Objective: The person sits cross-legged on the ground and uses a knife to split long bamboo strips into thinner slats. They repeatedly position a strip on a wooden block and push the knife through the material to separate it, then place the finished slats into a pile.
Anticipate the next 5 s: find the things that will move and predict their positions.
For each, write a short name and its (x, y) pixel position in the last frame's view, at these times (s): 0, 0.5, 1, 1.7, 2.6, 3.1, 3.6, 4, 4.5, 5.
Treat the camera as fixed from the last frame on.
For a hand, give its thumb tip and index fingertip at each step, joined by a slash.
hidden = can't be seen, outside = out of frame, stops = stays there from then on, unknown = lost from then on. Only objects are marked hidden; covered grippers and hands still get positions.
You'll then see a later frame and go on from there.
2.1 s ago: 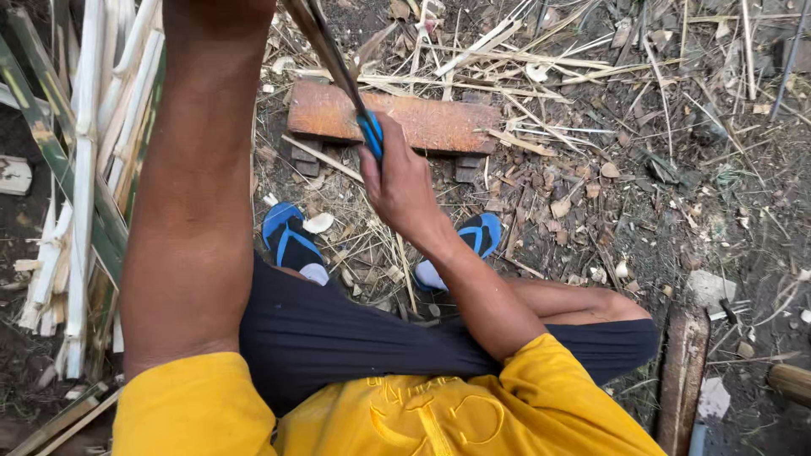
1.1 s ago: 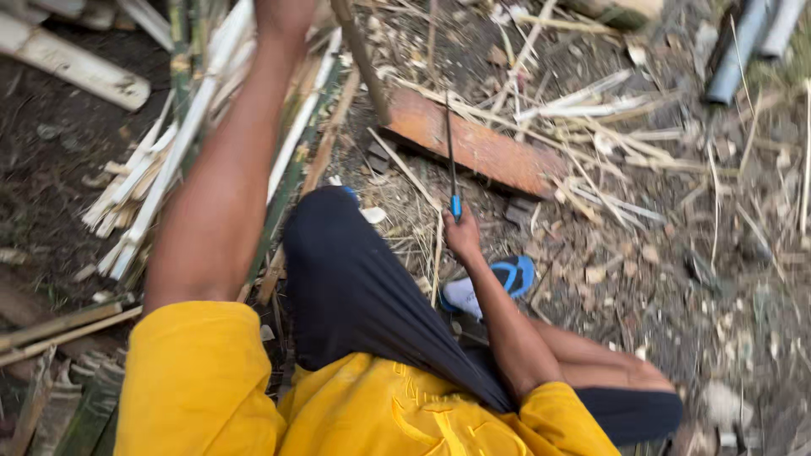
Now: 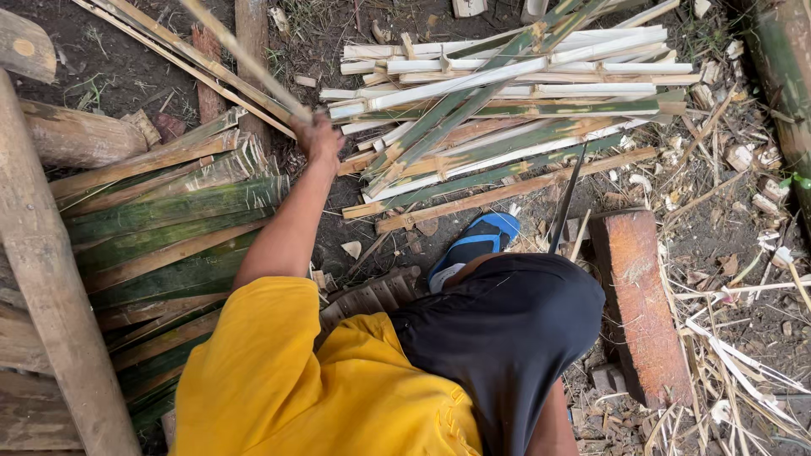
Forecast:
knife with blue handle: (568, 200) (524, 193) (507, 166) (662, 275) (722, 305) outside outside (806, 299) (727, 219) (686, 198)
thin bamboo slat: (243, 58) (213, 72) (312, 96) stops
long pale bamboo strip: (501, 73) (501, 73) (501, 73) (619, 85) outside outside outside outside outside outside
left hand: (315, 106)/(294, 105) (296, 116)/(269, 116) (402, 107)/(405, 78) (572, 115)/(576, 84) unknown
right hand: (527, 302)/(517, 288) (507, 296)/(514, 286) (508, 241)/(524, 227) (613, 318)/(609, 325) (650, 346)/(656, 350) (747, 384)/(780, 373) (744, 396)/(775, 395) (713, 358)/(763, 358) (652, 304)/(683, 301) (622, 291)/(649, 284)

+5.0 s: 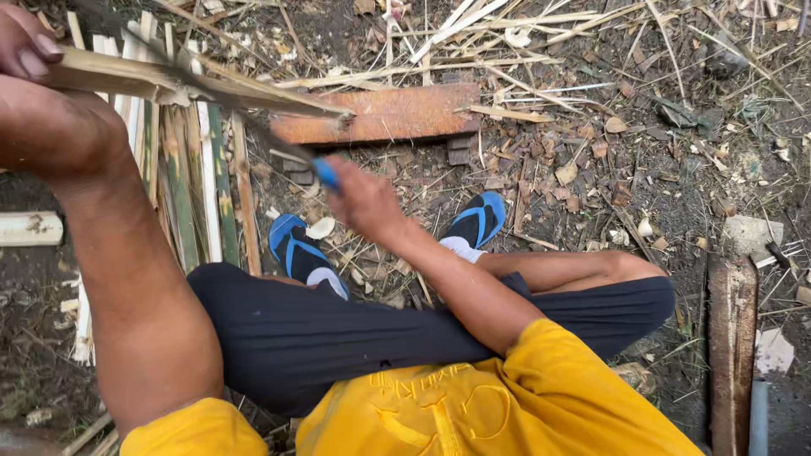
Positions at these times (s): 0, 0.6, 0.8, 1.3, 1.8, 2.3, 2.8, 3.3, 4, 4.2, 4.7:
knife with blue handle: (241, 111) (279, 118) (293, 109) (340, 124) (363, 113) (368, 112) (293, 101) (274, 92) (287, 111) (329, 110) (342, 108)
long pale bamboo strip: (171, 85) (165, 97) (154, 80) (163, 92) (157, 94) (143, 84) (209, 119) (206, 117) (206, 87) (193, 66) (181, 68)
left hand: outside/(27, 76) outside/(20, 114) outside/(8, 94) outside/(17, 89) outside/(13, 91) outside (46, 76)/(42, 48) (48, 93)/(12, 36) (7, 41)/(61, 36) (5, 45)/(59, 44) outside/(44, 69)
right hand: (341, 182)/(339, 155) (332, 193)/(333, 163) (359, 187)/(364, 165) (364, 168)/(375, 159) (387, 164)/(397, 160) (393, 172)/(403, 164) (345, 184)/(347, 155) (337, 181)/(339, 153) (327, 176)/(333, 152) (352, 161)/(357, 143) (362, 158)/(370, 145)

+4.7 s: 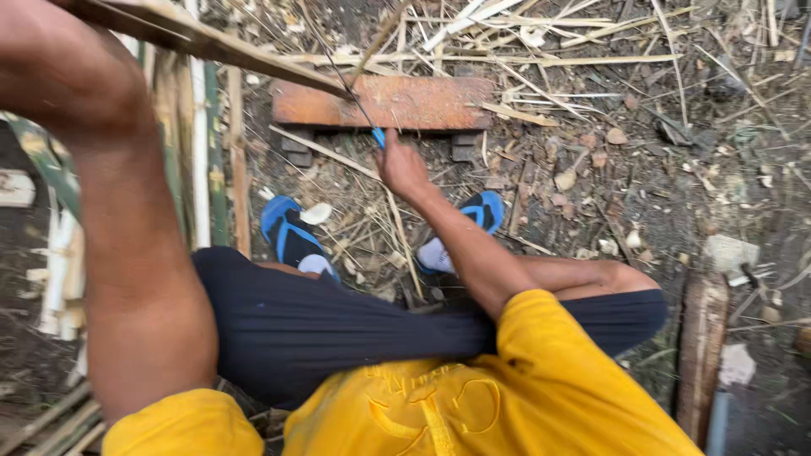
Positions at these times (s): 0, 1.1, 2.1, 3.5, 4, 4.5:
knife with blue handle: (352, 95) (343, 114) (334, 88) (359, 74) (347, 81) (373, 122)
long pale bamboo strip: (196, 38) (167, 48) (295, 73) hidden hidden (267, 43)
left hand: outside/(43, 24) outside/(4, 54) outside/(141, 10) unknown
right hand: (368, 148)/(378, 136) (359, 169)/(365, 164) (369, 160)/(376, 139) (380, 137)/(385, 129) (383, 151)/(390, 136) (396, 181)/(405, 174)

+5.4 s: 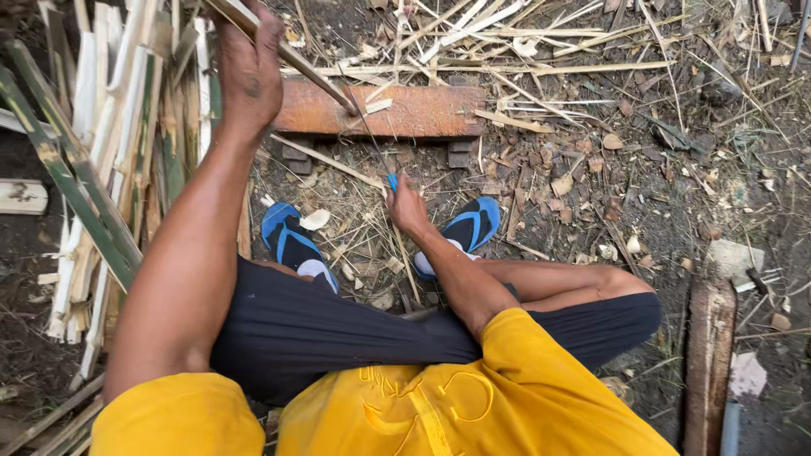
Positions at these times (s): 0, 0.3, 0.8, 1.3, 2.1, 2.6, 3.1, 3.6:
knife with blue handle: (373, 139) (424, 111) (388, 130) (374, 117) (232, 115) (342, 126) (343, 133) (328, 123)
long pale bamboo strip: (285, 51) (270, 40) (282, 30) (264, 53) (155, 67) (154, 59) (148, 62) (109, 91)
left hand: (268, 28)/(256, 5) outside outside outside outside outside outside outside
right hand: (388, 191)/(395, 179) (410, 179)/(420, 178) (398, 194)/(410, 185) (388, 180)/(398, 165) (311, 177)/(313, 153) (358, 164)/(366, 155) (349, 177)/(356, 164) (353, 192)/(361, 179)

